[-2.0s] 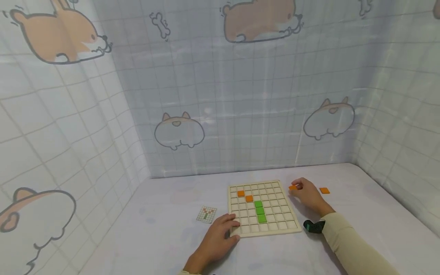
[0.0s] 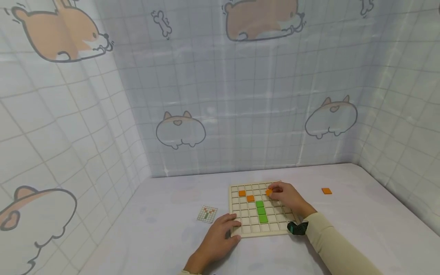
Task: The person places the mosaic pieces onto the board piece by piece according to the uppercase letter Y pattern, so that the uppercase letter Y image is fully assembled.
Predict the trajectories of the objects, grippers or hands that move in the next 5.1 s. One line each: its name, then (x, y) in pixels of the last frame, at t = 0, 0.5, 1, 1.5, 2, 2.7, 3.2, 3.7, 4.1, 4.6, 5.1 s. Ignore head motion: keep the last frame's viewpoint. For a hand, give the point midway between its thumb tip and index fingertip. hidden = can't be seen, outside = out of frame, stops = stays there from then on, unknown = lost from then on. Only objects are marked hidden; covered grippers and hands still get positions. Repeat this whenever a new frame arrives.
right hand: (264, 193) (262, 195) (262, 194) (263, 193) (263, 194) (262, 194) (262, 195) (262, 195) (262, 194) (263, 194) (273, 187)

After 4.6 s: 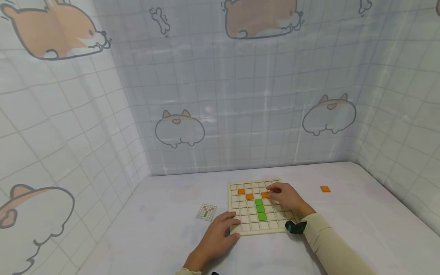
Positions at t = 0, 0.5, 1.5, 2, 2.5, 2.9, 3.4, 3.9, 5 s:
orange square mosaic tile: (325, 189) (325, 189) (325, 189) (327, 191) (326, 190) (328, 190) (321, 187) (294, 184) (275, 185)
right hand: (263, 193) (272, 186) (324, 186) (324, 189) (325, 192) (324, 193) (315, 188) (291, 184) (270, 185)

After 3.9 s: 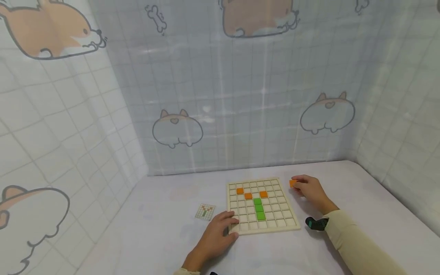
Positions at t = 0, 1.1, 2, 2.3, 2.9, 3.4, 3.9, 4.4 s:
orange square mosaic tile: (293, 183) (273, 184) (273, 188) stops
right hand: (289, 182) (268, 184) (268, 188) (267, 188) (267, 189) (265, 189) (266, 187) (274, 183)

